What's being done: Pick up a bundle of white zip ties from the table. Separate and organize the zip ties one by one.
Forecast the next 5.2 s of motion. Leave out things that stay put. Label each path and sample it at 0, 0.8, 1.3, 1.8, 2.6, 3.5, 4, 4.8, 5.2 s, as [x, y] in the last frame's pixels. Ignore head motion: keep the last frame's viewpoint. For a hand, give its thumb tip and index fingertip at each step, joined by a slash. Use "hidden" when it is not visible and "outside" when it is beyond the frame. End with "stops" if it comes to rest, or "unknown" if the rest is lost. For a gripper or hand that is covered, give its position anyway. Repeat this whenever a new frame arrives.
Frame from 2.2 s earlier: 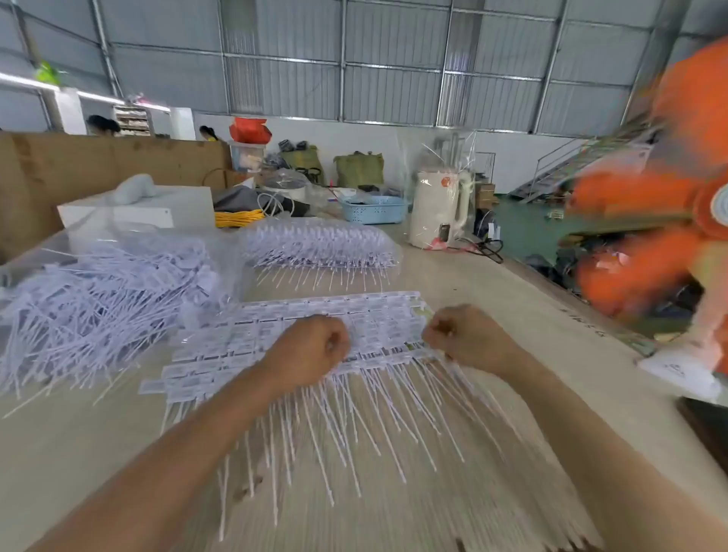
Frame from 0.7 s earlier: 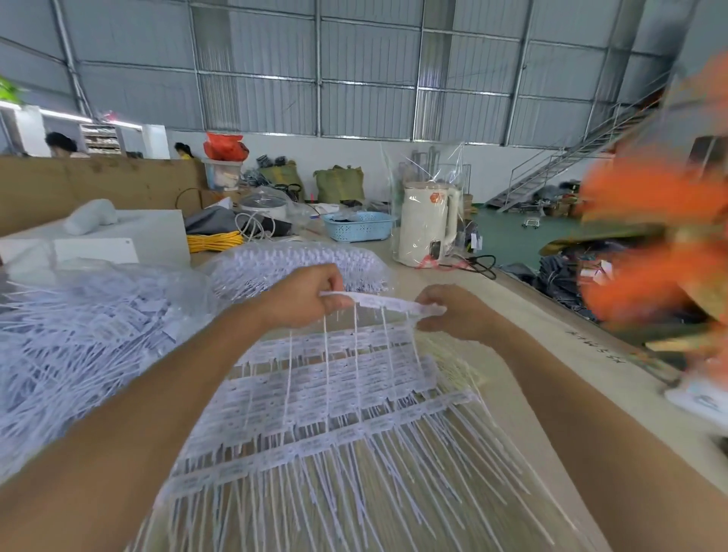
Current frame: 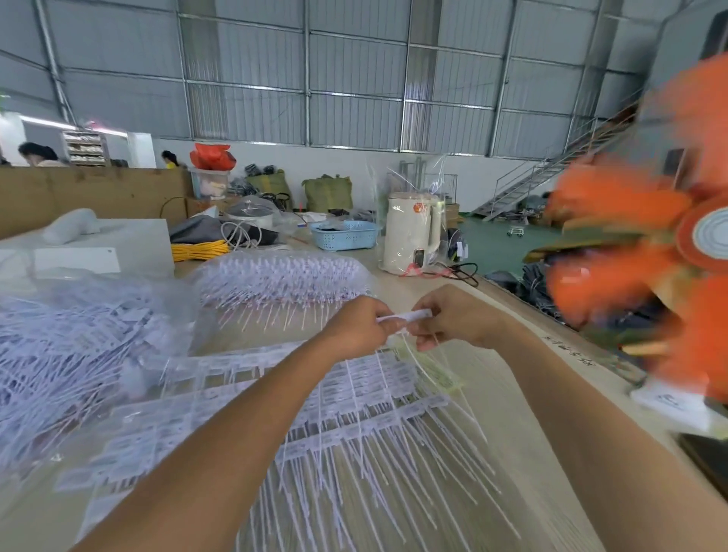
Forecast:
strip of white zip ties: [384, 321] [365, 333] [362, 331] [357, 342] [356, 343] [341, 347] [355, 346] [335, 354] [329, 350]
bunch of loose white zip ties: hidden [447, 282] [395, 331] [395, 331] [409, 313] [384, 337] [413, 339] [381, 346] [405, 329]
left hand: [404, 317]/[394, 333] [383, 316]/[394, 327] [389, 344]/[383, 311] [377, 331]/[369, 354] [356, 356]/[367, 341] [361, 336]/[357, 350] [343, 356]/[363, 353] [352, 334]/[351, 360] [342, 334]/[341, 349]
right hand: [410, 332]/[411, 329] [435, 282]/[433, 288] [377, 329]/[379, 330] [381, 329]/[379, 335] [391, 300]/[387, 303] [371, 337]/[370, 340] [389, 324]/[390, 327] [357, 348]/[358, 348] [386, 330]/[385, 332]

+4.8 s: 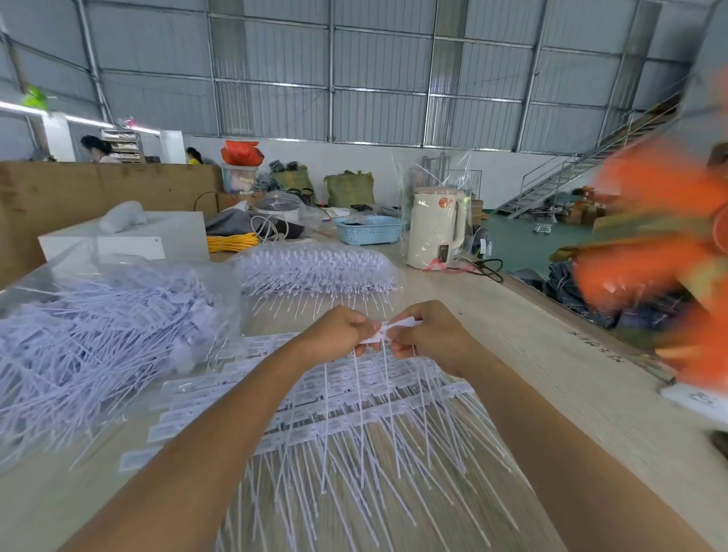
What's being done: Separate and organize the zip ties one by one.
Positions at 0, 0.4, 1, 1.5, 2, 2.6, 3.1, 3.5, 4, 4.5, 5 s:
strip of white zip ties: [366, 338] [361, 334] [358, 326] [345, 328] [341, 311] [340, 294] [338, 310] [326, 320] [349, 408] [320, 281] [249, 190]
bunch of loose white zip ties: [409, 332] [433, 317] [396, 317] [390, 316] [438, 263] [393, 288] [388, 295] [438, 263] [428, 366] [434, 348] [377, 343]
strip of white zip ties: [336, 425] [336, 425] [336, 425] [336, 425] [336, 425] [336, 425] [336, 425] [336, 425] [358, 490] [315, 410] [279, 389]
left hand: [382, 320]/[381, 344] [372, 320]/[372, 333] [367, 329]/[366, 317] [362, 314]/[361, 329] [344, 315]/[359, 315] [373, 293]/[372, 260] [362, 292]/[355, 316] [346, 305]/[336, 320] [407, 483]/[374, 401] [381, 284]/[326, 285] [359, 187]/[311, 192]
right hand: [386, 333]/[388, 333] [414, 317]/[413, 319] [377, 317]/[378, 310] [374, 325]/[376, 320] [418, 261]/[422, 260] [371, 292]/[374, 291] [371, 301]/[366, 290] [418, 256]/[415, 246] [428, 392]/[404, 376] [422, 370]/[413, 360] [361, 358]/[366, 342]

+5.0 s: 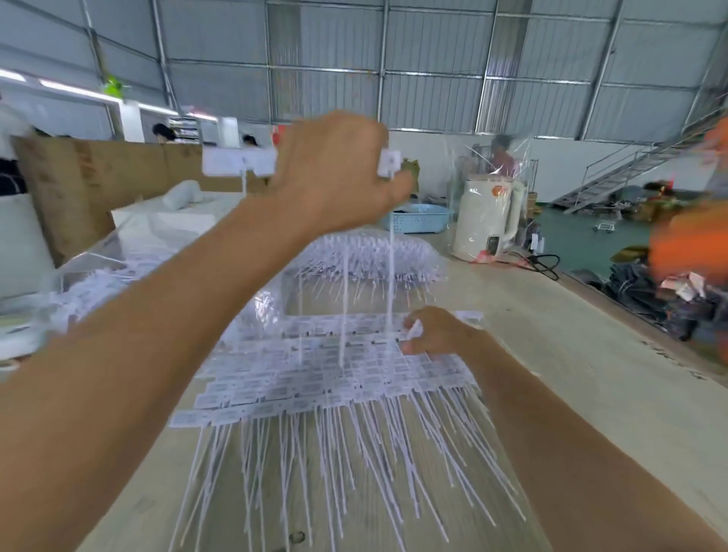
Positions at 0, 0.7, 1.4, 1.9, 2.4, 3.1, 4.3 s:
strip of white zip ties: [301, 165] [410, 318] [395, 303] [357, 328] [363, 353] [388, 323] [404, 328]
bunch of loose white zip ties: [419, 333] [467, 301] [440, 290] [515, 246] [545, 193] [435, 324] [446, 320]
left hand: [416, 164]/[364, 168] [436, 334]/[433, 300] [406, 290]/[398, 307] [377, 310]/[375, 324] [380, 354]/[381, 357] [395, 327]/[393, 307] [398, 332]/[418, 324]
right hand: [401, 347]/[407, 331] [434, 306]/[437, 309] [412, 305]/[420, 292] [481, 239]/[492, 236] [498, 173]/[512, 172] [396, 338]/[409, 331] [412, 335]/[423, 326]

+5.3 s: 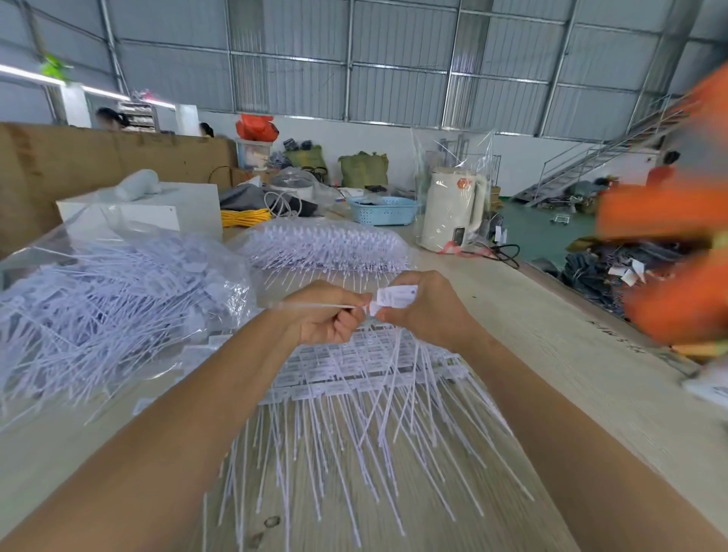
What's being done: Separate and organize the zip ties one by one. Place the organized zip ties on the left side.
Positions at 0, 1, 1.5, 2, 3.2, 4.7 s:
strip of white zip ties: [358, 308] [371, 276] hidden hidden hidden hidden
bunch of loose white zip ties: [400, 310] [447, 257] [392, 271] [353, 244] hidden hidden
clear plastic bag of zip ties: [123, 305] [123, 305] [123, 305] [123, 305] [119, 294] [115, 275]
left hand: [371, 302]/[369, 305] [384, 293]/[379, 288] [388, 252]/[386, 266] [338, 279]/[342, 291] [148, 291]/[99, 283] [155, 323]/[153, 254]
right hand: [372, 310]/[393, 308] [411, 257]/[435, 255] [369, 255]/[389, 252] [332, 215]/[357, 207] [158, 356]/[153, 330] [102, 421]/[70, 423]

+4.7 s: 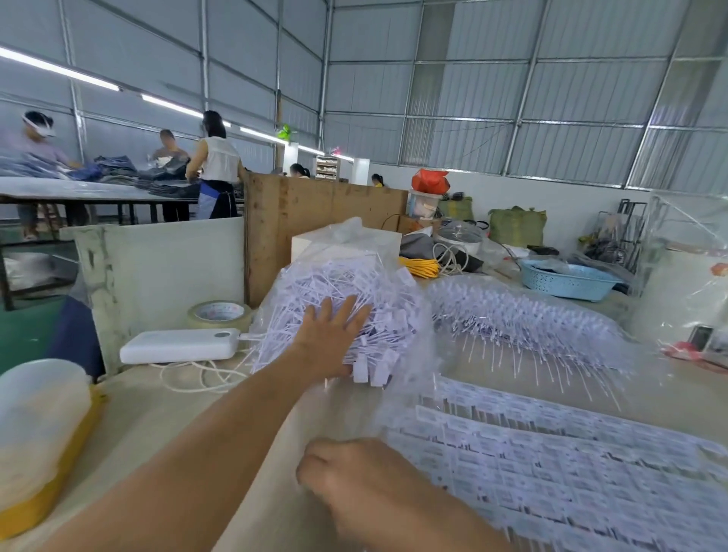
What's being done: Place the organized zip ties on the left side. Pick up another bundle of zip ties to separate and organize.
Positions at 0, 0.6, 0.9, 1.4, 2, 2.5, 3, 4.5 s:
clear plastic bag of zip ties: [347, 319] [348, 326] [345, 326] [342, 326] [339, 332] [339, 328] [353, 339] [353, 339]
strip of white zip ties: hidden hidden hidden hidden hidden [498, 439] [523, 457] [554, 451]
left hand: [353, 365]/[366, 299] [251, 322]/[237, 322] [240, 308]/[235, 321] [216, 237]/[228, 267] [414, 404]/[392, 345] [314, 424]/[346, 349] [660, 480]/[640, 433] outside
right hand: [329, 476]/[302, 465] [324, 402]/[292, 339] [328, 361]/[308, 336] [313, 365]/[309, 328] [412, 360]/[388, 358] [648, 487]/[635, 455] [679, 526]/[671, 485] outside

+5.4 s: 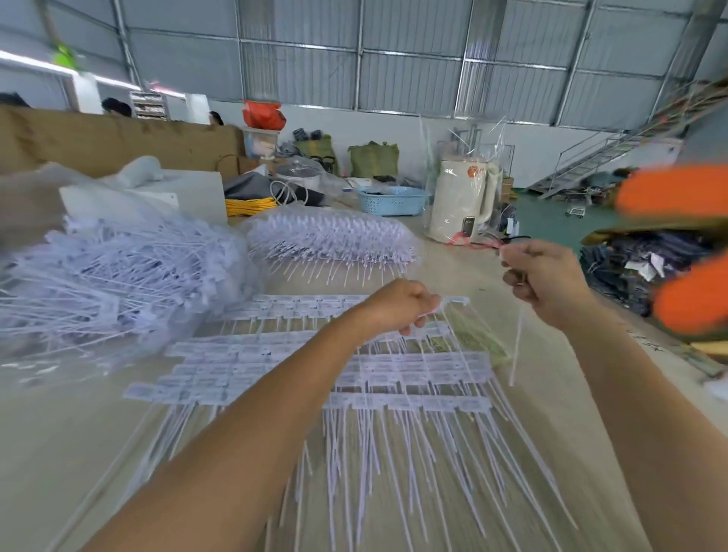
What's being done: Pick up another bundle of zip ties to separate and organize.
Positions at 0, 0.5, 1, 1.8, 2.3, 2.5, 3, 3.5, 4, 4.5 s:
strip of white zip ties: [313, 339] [310, 340] [303, 303] [302, 340] [297, 341] [297, 339] [287, 340] [290, 336] [280, 337] [283, 331]
bunch of loose white zip ties: [518, 279] [451, 320] [477, 335] [448, 337] [440, 336] [438, 337] [419, 314] [441, 312] [415, 309] [403, 308]
left hand: [436, 298]/[432, 316] [421, 335]/[409, 338] [419, 234]/[407, 233] [418, 332]/[414, 329] [405, 323]/[399, 322] [407, 323]/[402, 322] [397, 309]/[392, 329] [395, 298]/[399, 311] [386, 310]/[375, 304] [376, 305]/[368, 323]
right hand: [502, 257]/[499, 258] [431, 310]/[437, 314] [463, 320]/[462, 328] [413, 314]/[415, 318] [417, 320]/[417, 319] [411, 323]/[404, 330] [417, 308]/[409, 311] [414, 283]/[412, 287] [391, 294]/[392, 296] [391, 310]/[388, 314]

